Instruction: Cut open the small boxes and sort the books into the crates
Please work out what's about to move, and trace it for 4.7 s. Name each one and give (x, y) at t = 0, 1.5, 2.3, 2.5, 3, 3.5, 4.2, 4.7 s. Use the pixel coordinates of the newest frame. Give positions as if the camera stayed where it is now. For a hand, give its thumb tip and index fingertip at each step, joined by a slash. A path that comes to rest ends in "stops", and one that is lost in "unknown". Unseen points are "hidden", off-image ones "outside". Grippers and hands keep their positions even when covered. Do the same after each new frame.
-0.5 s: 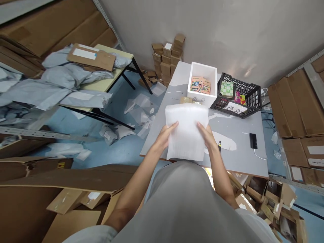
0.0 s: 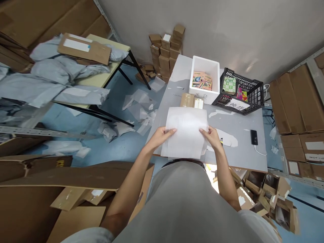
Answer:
white foam wrapping sheet: (186, 132) (193, 136) (190, 143) (193, 145) (193, 142) (191, 140) stops
left hand: (178, 129)/(174, 135) (187, 129)/(183, 130) (179, 143)/(181, 141) (183, 143)/(186, 142) (184, 140)/(186, 137) (186, 141)/(189, 139) (172, 134)/(171, 132) (187, 146)/(186, 142)
right hand: (199, 129)/(199, 128) (206, 137)/(207, 133) (200, 140)/(199, 144) (204, 141)/(204, 146) (202, 143)/(198, 134) (194, 139)/(194, 139) (212, 139)/(211, 140) (203, 142)/(207, 135)

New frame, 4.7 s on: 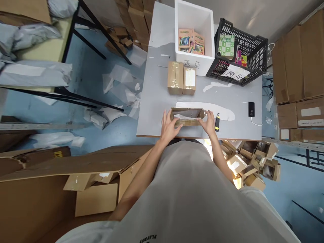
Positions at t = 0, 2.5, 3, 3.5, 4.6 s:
white foam wrapping sheet: (186, 117) (233, 149) (287, 176) hidden hidden
open cardboard box: (187, 117) (245, 153) (292, 178) hidden hidden
left hand: (181, 125)/(179, 120) (224, 137)/(222, 138) (284, 167)/(279, 166) unknown
right hand: (198, 119)/(202, 112) (249, 160)/(241, 154) (298, 199)/(290, 187) (254, 158)/(249, 156) (191, 120)/(190, 119)

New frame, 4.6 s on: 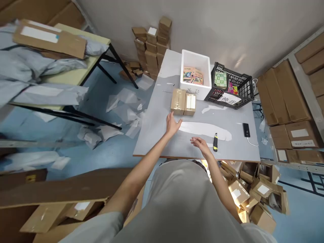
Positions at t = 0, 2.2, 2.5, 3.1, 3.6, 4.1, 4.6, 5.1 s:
long taped cardboard box: (178, 101) (186, 144) (185, 144) (187, 139) (185, 141) stops
left hand: (184, 119)/(175, 112) (174, 142)/(174, 141) (171, 147)/(173, 146) (174, 146)/(174, 144) (171, 145)/(173, 142) (174, 150)/(174, 142) (175, 143)/(174, 142) (172, 150)/(173, 147)
right hand: (192, 138)/(191, 138) (198, 141)/(195, 141) (200, 145)/(198, 147) (200, 147)/(199, 143) (201, 144)/(199, 142) (196, 149)/(196, 144) (197, 144)/(196, 144) (196, 150)/(195, 149)

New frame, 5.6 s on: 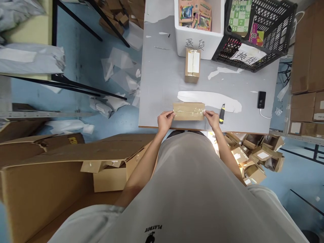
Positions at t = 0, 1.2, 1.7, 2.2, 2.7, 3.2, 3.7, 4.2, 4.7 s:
long taped cardboard box: (189, 111) (188, 112) (188, 110) (184, 112) (191, 114) (197, 113) (191, 112) (199, 114) (200, 114)
left hand: (174, 113)/(174, 112) (174, 113)/(175, 112) (173, 120)/(175, 117) (169, 110)/(170, 110) (178, 114)/(180, 112) (189, 117)/(186, 110) (180, 114)/(181, 111) (185, 113)/(183, 113) (188, 113)/(187, 113)
right hand: (202, 112)/(202, 112) (200, 113)/(199, 113) (199, 119)/(198, 116) (198, 112)/(198, 113) (205, 112)/(205, 113) (204, 114)/(206, 114) (199, 113)/(199, 115) (215, 114)/(214, 115) (213, 115)/(213, 114)

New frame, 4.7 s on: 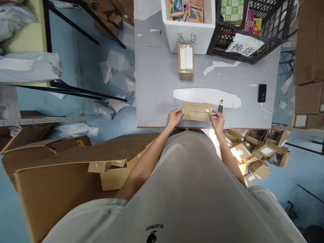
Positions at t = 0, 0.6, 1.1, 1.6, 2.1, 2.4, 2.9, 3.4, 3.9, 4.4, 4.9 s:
long taped cardboard box: (197, 112) (190, 113) (202, 114) (197, 113) (198, 108) (186, 115) (178, 109) (175, 111) stops
small cardboard box with white labels: (186, 61) (186, 61) (186, 61) (186, 61) (186, 61) (186, 61) (186, 61) (186, 61) (196, 66) (201, 58) (201, 58)
left hand: (185, 111)/(184, 111) (176, 114)/(178, 112) (207, 128)/(211, 120) (199, 121)/(198, 116) (183, 113)/(183, 112) (182, 110)/(181, 113) (161, 110)/(164, 110) (168, 83)/(167, 77) (190, 73)/(188, 67) (174, 72)/(173, 67) (166, 111)/(156, 101)
right hand: (210, 112)/(211, 111) (203, 111)/(203, 113) unknown

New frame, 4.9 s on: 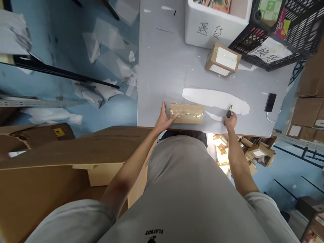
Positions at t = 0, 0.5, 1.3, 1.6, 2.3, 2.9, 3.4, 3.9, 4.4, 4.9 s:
long taped cardboard box: (186, 113) (187, 113) (187, 117) (188, 117) (193, 118) (183, 118) (197, 117) (196, 120) stops
black and yellow utility knife: (229, 113) (207, 109) (186, 117) (186, 117) (220, 120) (209, 124) (218, 119) (204, 124) (190, 130) (190, 132)
left hand: (177, 114)/(164, 100) (177, 117)/(175, 105) (183, 124)/(181, 108) (183, 124)/(181, 108) (183, 123)/(182, 108) (168, 121)/(167, 107) (185, 117)/(186, 109) (186, 117)/(185, 115) stops
right hand: (226, 116)/(231, 112) (204, 110)/(204, 107) (188, 118)/(186, 115) (187, 118)/(186, 115) (216, 120)/(212, 119) (203, 119)/(204, 122) (208, 115)/(210, 116) unknown

